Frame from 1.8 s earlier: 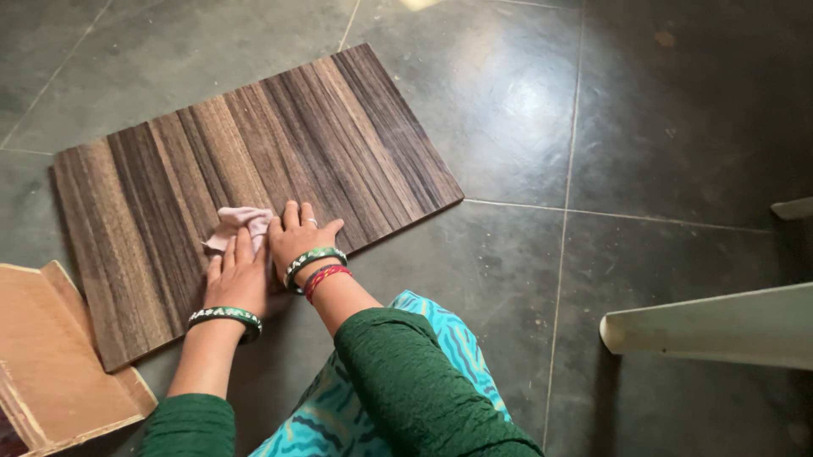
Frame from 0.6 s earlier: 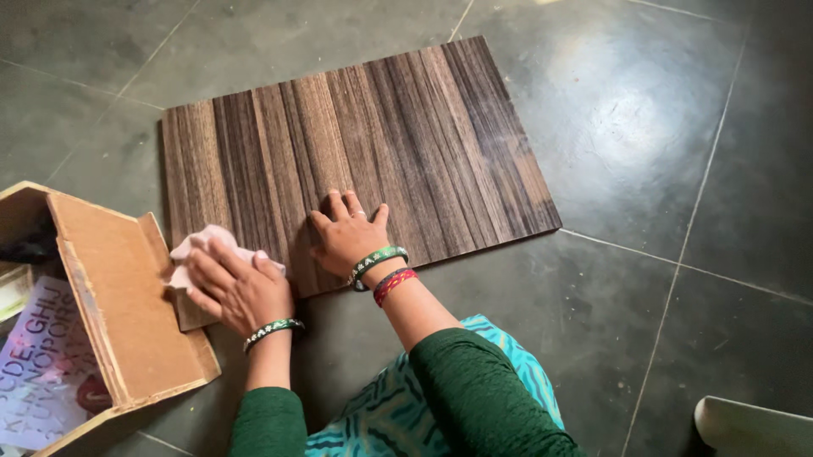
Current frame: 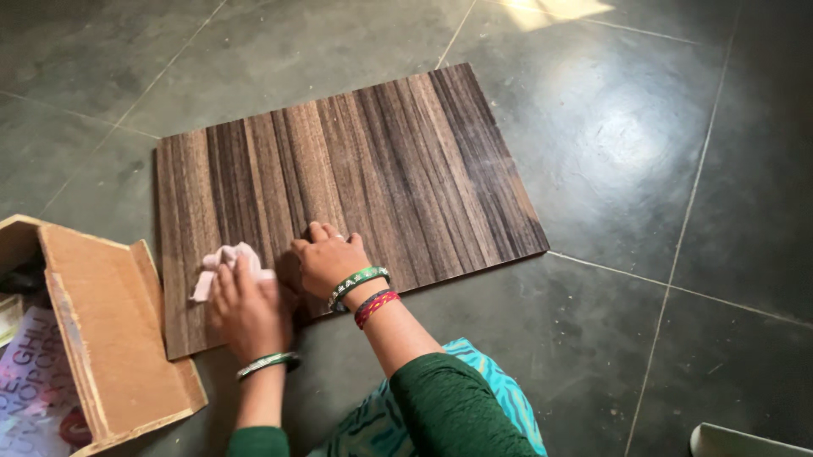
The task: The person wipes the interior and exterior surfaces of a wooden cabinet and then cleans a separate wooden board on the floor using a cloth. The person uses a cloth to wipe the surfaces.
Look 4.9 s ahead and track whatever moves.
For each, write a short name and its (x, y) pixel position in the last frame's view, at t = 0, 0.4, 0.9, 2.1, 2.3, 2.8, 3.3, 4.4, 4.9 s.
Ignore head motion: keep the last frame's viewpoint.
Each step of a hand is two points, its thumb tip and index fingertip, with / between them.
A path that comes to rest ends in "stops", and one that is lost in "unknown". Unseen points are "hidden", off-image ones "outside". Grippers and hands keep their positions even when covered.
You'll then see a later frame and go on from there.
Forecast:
pale pink cloth: (231, 273) (261, 234) (230, 220) (288, 269) (320, 252) (211, 276) (193, 326) (256, 242) (188, 293)
left hand: (262, 280)/(233, 258) (288, 240)/(265, 222) (249, 225)/(249, 206) (349, 281)/(326, 241) (356, 263)/(337, 228) (246, 273)/(205, 253) (207, 316)/(156, 317) (291, 257)/(267, 221) (203, 287)/(163, 274)
right hand: (304, 265)/(295, 246) (305, 258)/(297, 224) (283, 273)/(295, 228) (274, 266)/(289, 211) (275, 276)/(287, 236) (285, 290)/(285, 243) (288, 288)/(288, 247) (290, 266)/(293, 227) (287, 269)/(291, 235)

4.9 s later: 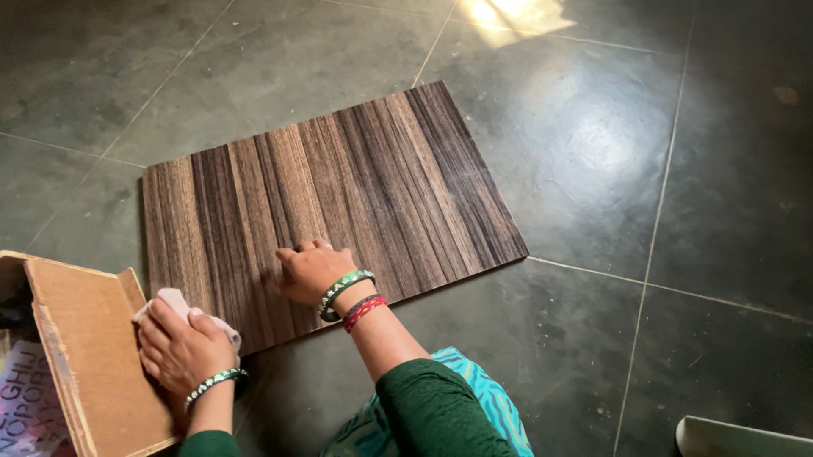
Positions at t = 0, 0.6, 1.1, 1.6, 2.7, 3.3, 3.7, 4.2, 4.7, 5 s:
pale pink cloth: (182, 320) (320, 233) (481, 204) (523, 206) (405, 129) (420, 84) (425, 72) (370, 107) (304, 128) (259, 147)
left hand: (196, 313)/(155, 303) (363, 244)/(338, 216) (496, 229)/(501, 185) (522, 220)/(527, 177) (424, 159)/(426, 119) (446, 104)/(440, 65) (453, 87)/(444, 48) (400, 122)/(387, 84) (337, 133)/(313, 101) (291, 149)/(263, 118)
right hand: (278, 290)/(280, 256) (312, 228)/(329, 196) (369, 192)/(398, 148) (437, 167)/(495, 130) (421, 190)/(446, 157) (418, 180)/(453, 145) (425, 176)/(432, 147) (390, 189)/(417, 151) (346, 213)/(365, 167) (315, 243)/(324, 196)

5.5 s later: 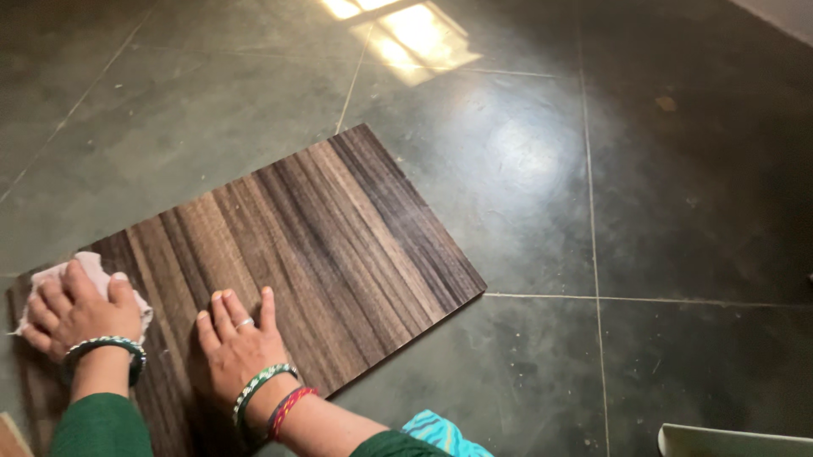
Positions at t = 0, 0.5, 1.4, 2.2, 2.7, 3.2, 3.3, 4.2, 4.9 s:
pale pink cloth: (81, 294) (95, 394) (92, 430) (107, 430) (113, 428) (195, 341) (197, 340) (119, 406) (173, 419)
left hand: (120, 279)/(73, 264) (135, 370)/(79, 356) (123, 412)/(60, 418) (146, 413)/(88, 411) (152, 411)/(96, 411) (240, 335)/(199, 318) (237, 335)/(200, 314) (165, 388)/(119, 368) (203, 408)/(192, 393)
right hand: (214, 351)/(208, 309) (199, 378)/(194, 331) (209, 408)/(209, 334) (212, 397)/(217, 342) (217, 390)/(219, 342) (224, 378)/(225, 345) (222, 378)/(228, 346) (217, 416)/(213, 359) (206, 401)/(218, 367)

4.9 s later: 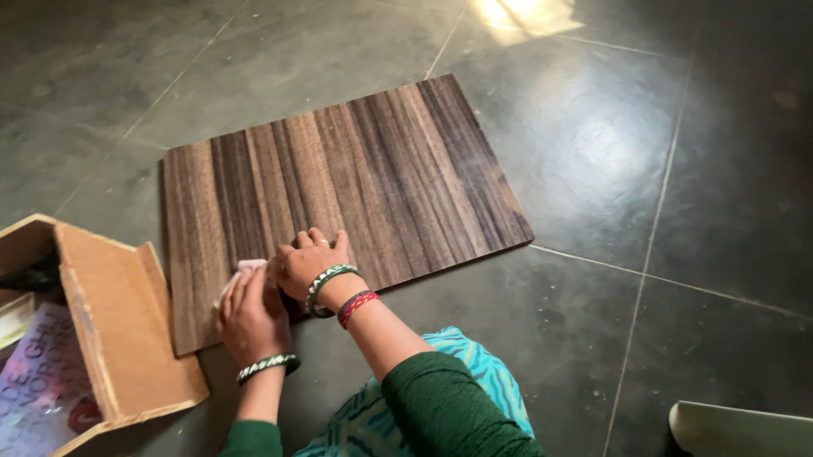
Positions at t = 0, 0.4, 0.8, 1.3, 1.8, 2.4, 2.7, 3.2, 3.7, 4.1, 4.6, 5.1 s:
pale pink cloth: (246, 282) (252, 273) (254, 265) (266, 239) (259, 211) (273, 239) (289, 232) (275, 244) (274, 250) (299, 229) (304, 212) (281, 195)
left hand: (271, 279)/(262, 266) (237, 270)/(236, 249) (230, 251)/(230, 235) (238, 259)/(221, 236) (199, 231)/(203, 223) (224, 268)/(238, 262) (289, 227)/(268, 204) (318, 222)/(292, 192) (330, 231)/(322, 223) (281, 208)/(280, 198) (285, 217)/(281, 197) (249, 181)/(248, 170)
right hand: (273, 276)/(284, 252) (274, 264)/(278, 247) (253, 238)/(256, 228) (279, 194)/(280, 181) (313, 194)/(298, 176) (331, 231)/(307, 224) (325, 219)/(315, 193) (321, 218)/(318, 185) (334, 211)/(329, 182) (314, 210)/(317, 195) (310, 155)/(312, 169) (306, 188)/(302, 158)

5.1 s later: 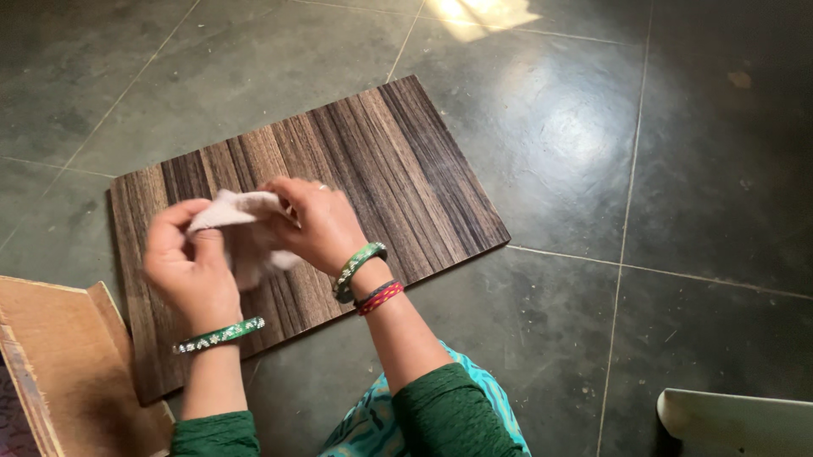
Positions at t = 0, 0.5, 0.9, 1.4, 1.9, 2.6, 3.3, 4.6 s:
pale pink cloth: (244, 228) (259, 278) (273, 292) (272, 299) (262, 278) (265, 266) (233, 268) (202, 275)
left hand: (208, 217)/(206, 206) (276, 314)/(276, 301) (253, 272)/(256, 260) (261, 272)/(265, 261) (247, 267)/(248, 247) (312, 270)/(307, 237) (259, 255)/(233, 237) (235, 278)/(215, 250)
right hand: (270, 218)/(263, 189) (305, 238)/(301, 243) (285, 220)/(299, 207) (287, 259)/(286, 259) (293, 246)/(285, 238) (298, 257)/(298, 216) (302, 258)/(291, 231) (267, 295)/(252, 261)

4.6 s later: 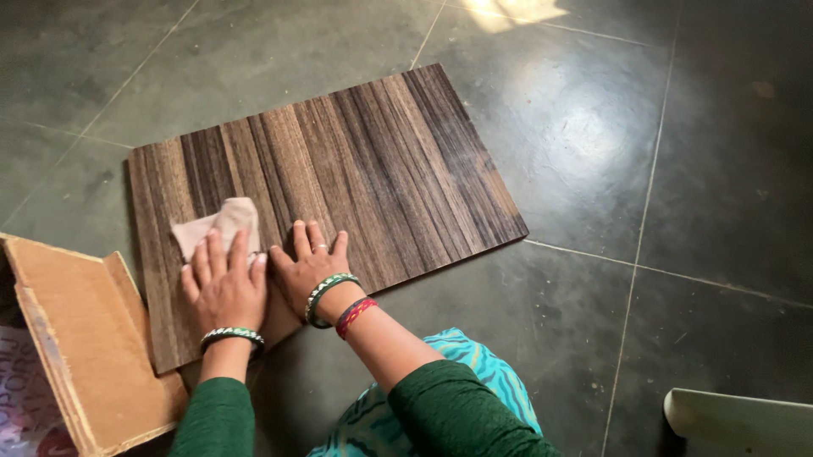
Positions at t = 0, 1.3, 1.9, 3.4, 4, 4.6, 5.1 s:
pale pink cloth: (229, 254) (212, 251) (191, 283) (353, 214) (398, 234) (245, 271) (244, 273)
left hand: (260, 258)/(241, 229) (262, 244)/(223, 223) (232, 278)/(201, 250) (377, 238)/(360, 202) (419, 274)/(423, 231) (275, 277)/(256, 242) (276, 277)/(254, 247)
right hand: (292, 277)/(278, 243) (288, 294)/(283, 264) (286, 304)/(279, 273) (282, 235)/(304, 172) (279, 240)/(296, 183) (284, 255)/(313, 205) (286, 256)/(310, 206)

